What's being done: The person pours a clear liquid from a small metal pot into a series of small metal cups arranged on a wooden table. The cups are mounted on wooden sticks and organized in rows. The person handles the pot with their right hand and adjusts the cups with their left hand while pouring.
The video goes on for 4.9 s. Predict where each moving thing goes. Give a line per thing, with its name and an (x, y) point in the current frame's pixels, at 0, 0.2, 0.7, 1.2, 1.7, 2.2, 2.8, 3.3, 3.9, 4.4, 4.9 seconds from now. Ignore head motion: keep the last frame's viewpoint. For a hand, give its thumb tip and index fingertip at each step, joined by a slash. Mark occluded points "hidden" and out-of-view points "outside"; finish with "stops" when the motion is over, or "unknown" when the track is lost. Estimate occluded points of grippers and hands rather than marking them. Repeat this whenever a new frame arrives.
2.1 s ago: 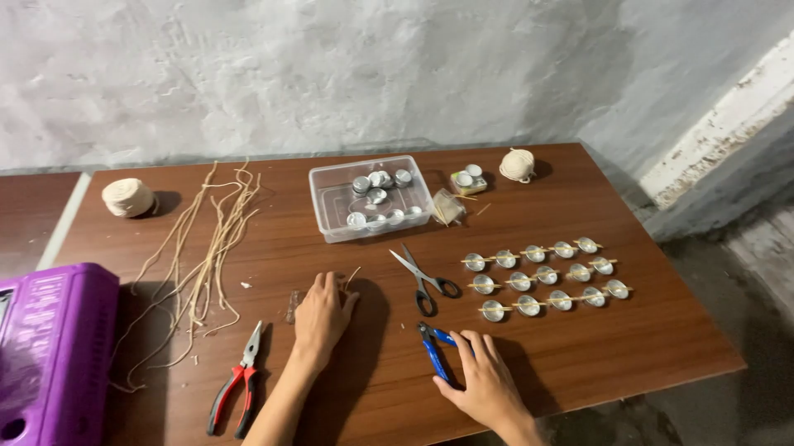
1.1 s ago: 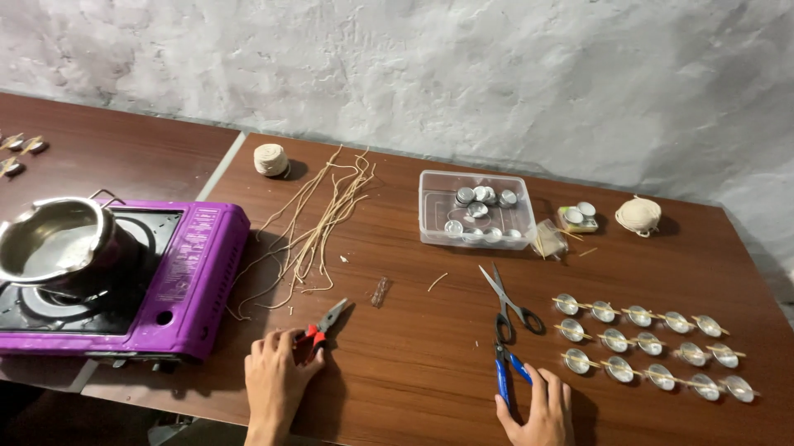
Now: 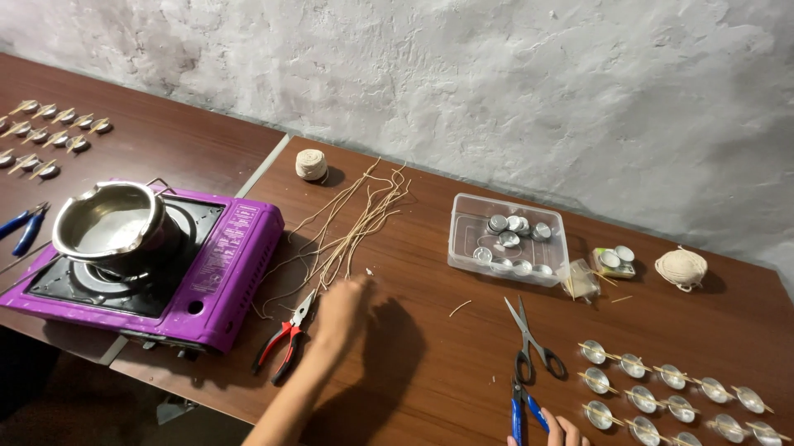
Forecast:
blue-handled wire cutters: (522, 405) (522, 405) (521, 404) (520, 402) (520, 400) (439, 360) (336, 326) (334, 336) stops
black-handled scissors: (526, 333) (526, 333) (526, 333) (526, 333) (526, 333) (526, 333) (519, 333) (432, 329) (360, 278) (339, 276) (338, 273)
small clear plastic packet: (368, 280) (317, 254) (311, 267) stops
left hand: (374, 326)/(369, 290) (324, 261)/(321, 253) (422, 301)/(424, 291) (435, 303)/(437, 304) (320, 242)/(308, 250) (440, 373)/(433, 386) (328, 328)/(322, 336) (428, 341)/(426, 341) (352, 282)/(347, 286) (333, 273)/(323, 268) (352, 326)/(346, 317)
right hand: (511, 431)/(545, 411) (511, 430)/(543, 412) (509, 434)/(540, 410) (509, 435)/(542, 410) (509, 429)/(543, 408) (425, 393)/(455, 364) (500, 364)/(543, 344) (424, 359)/(440, 335) (446, 365)/(459, 345) (509, 404)/(508, 381) (495, 411)/(492, 391)

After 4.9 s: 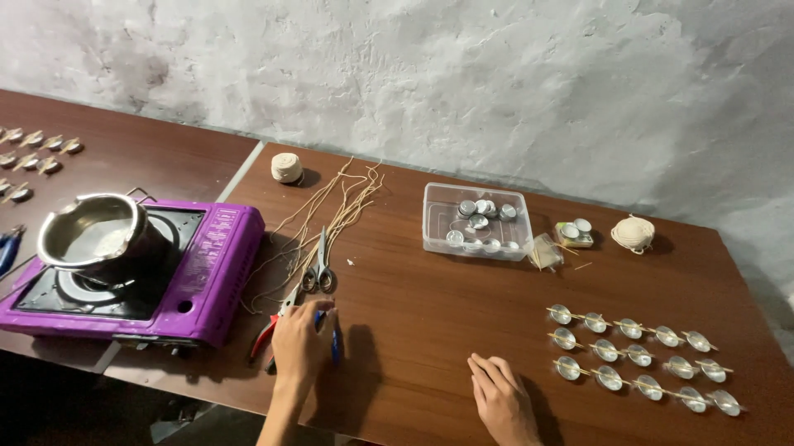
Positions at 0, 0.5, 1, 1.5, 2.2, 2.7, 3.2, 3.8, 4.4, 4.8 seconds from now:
small steel pouring pot with wire handle: (91, 232) (91, 232) (91, 232) (92, 238) (82, 239) (82, 242) (78, 240) (72, 235) (70, 193) (171, 160)
left hand: (336, 312)/(329, 305) (331, 338)/(323, 320) (66, 302)/(14, 291) (33, 296)/outside (57, 292)/(40, 329) (58, 295)/(66, 321) (41, 291)/(64, 315) (36, 295)/(57, 316) (56, 261)/(74, 282) (162, 222)/(180, 246)
right hand: (475, 376)/(471, 358) (474, 376)/(475, 358) (460, 371)/(461, 352) (453, 366)/(455, 350) (185, 324)/(179, 321) (34, 283)/(35, 307) (26, 287)/(24, 305) (23, 291)/(24, 299) (25, 248)/(26, 255) (139, 199)/(134, 213)

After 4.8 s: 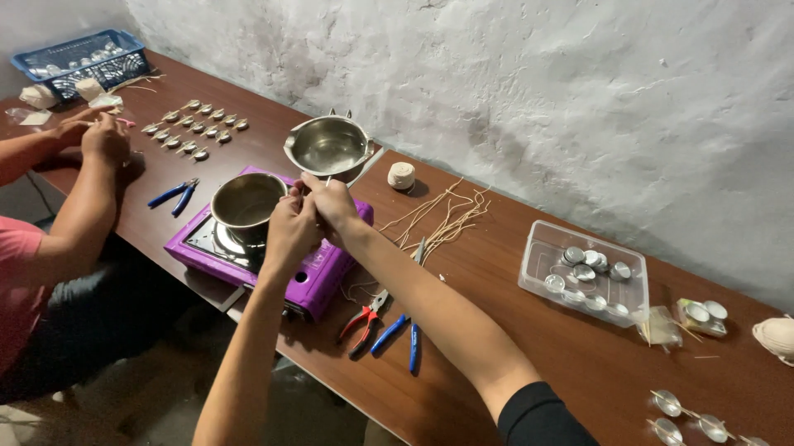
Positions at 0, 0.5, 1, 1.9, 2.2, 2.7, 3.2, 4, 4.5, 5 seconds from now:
small steel pouring pot with wire handle: (329, 146) (416, 169) (521, 241) (652, 352) (723, 402) outside outside (649, 367) (578, 336) (559, 332)
small metal cup with wooden stick: (666, 403) (666, 403) (666, 403) (666, 403) (666, 403) (666, 403) (658, 399) (517, 345) (476, 322) (473, 318)
left hand: (315, 196)/(322, 219) (411, 215)/(418, 240) (525, 314)/(526, 330) (575, 416)/(580, 424) (610, 385)/(620, 366) (650, 414)/(688, 388) (645, 406)/(667, 391) (519, 354)/(502, 336) (482, 333)/(460, 316) (466, 340)/(477, 292)
right hand: (299, 173)/(292, 183) (387, 198)/(380, 208) (492, 271)/(487, 292) (629, 396)/(636, 412) outside outside outside (637, 416)/(647, 434) (569, 377)/(583, 395) (549, 372)/(559, 389)

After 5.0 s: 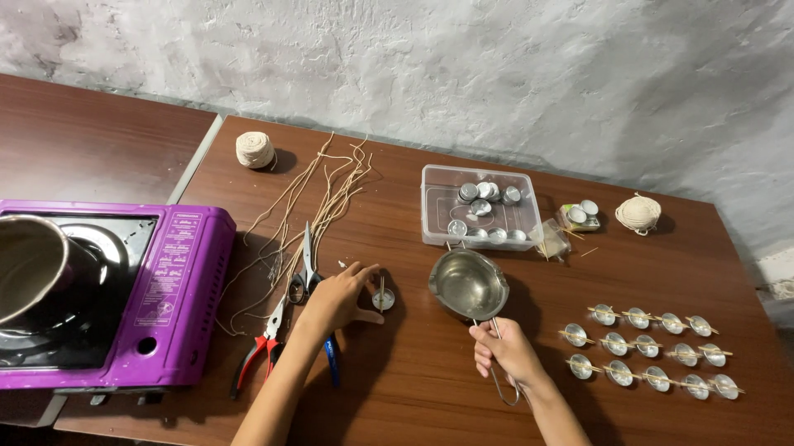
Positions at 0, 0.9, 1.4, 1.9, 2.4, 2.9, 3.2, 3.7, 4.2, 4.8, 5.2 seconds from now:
small steel pouring pot with wire handle: (469, 285) (444, 281) (444, 280) (444, 279) (439, 275) (435, 272) stops
left hand: (382, 324)/(380, 267) (391, 325)/(377, 280) (381, 312)/(378, 264) (377, 306)/(376, 265) stops
right hand: (469, 330)/(482, 342) (443, 326)/(454, 336) (440, 325)/(450, 335) (440, 323)/(450, 335) (434, 317)/(441, 332) (428, 316)/(437, 330) stops

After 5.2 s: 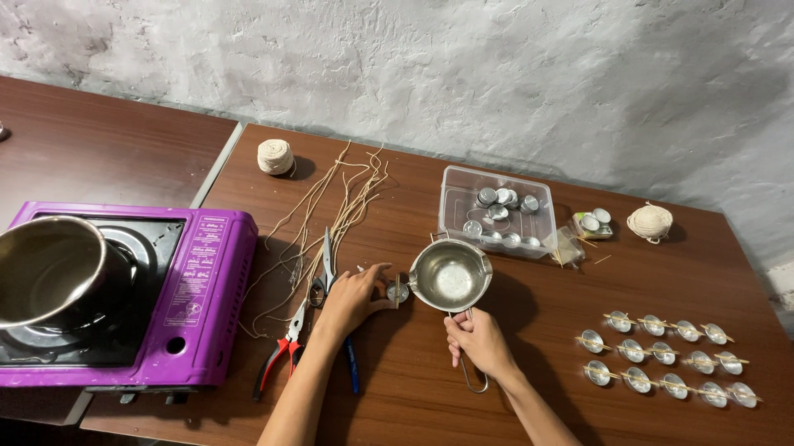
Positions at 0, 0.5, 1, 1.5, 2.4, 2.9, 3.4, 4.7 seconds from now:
small steel pouring pot with wire handle: (450, 275) (450, 275) (452, 277) (477, 296) (680, 372) (729, 388) (708, 376) (487, 309)
small metal cup with wooden stick: (592, 341) (592, 341) (592, 341) (592, 341) (592, 341) (596, 340) (575, 335) (393, 330)
left hand: (392, 306)/(389, 267) (393, 306)/(389, 266) (394, 306)/(388, 266) (380, 297)/(380, 255) (565, 350)/(578, 317) (593, 357)/(604, 328) (573, 348)/(577, 322) (406, 337)/(379, 332)
right hand: (444, 319)/(453, 332) (444, 320)/(454, 334) (445, 319)/(456, 332) (473, 340)/(491, 358) (664, 427)/(679, 445) (708, 440)/outside (691, 427)/outside (490, 359)/(505, 369)

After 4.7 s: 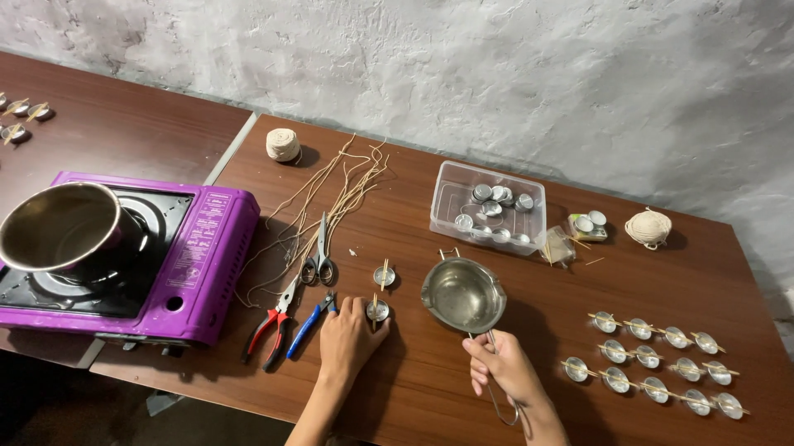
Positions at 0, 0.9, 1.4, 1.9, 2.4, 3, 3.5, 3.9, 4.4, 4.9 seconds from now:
small steel pouring pot with wire handle: (464, 295) (449, 298) (452, 297) (443, 296) (434, 293) stops
left hand: (389, 319)/(363, 312) (380, 340)/(375, 288) (385, 343)/(380, 296) (383, 346)/(378, 291) (377, 335)/(369, 308) (379, 328)/(368, 308) stops
right hand: (462, 342)/(476, 353) (449, 340)/(462, 353) (449, 339)/(464, 352) (441, 340)/(453, 353) (430, 337)/(441, 351) (428, 334)/(439, 349) (427, 335)/(439, 350) (428, 338)/(440, 352) stops

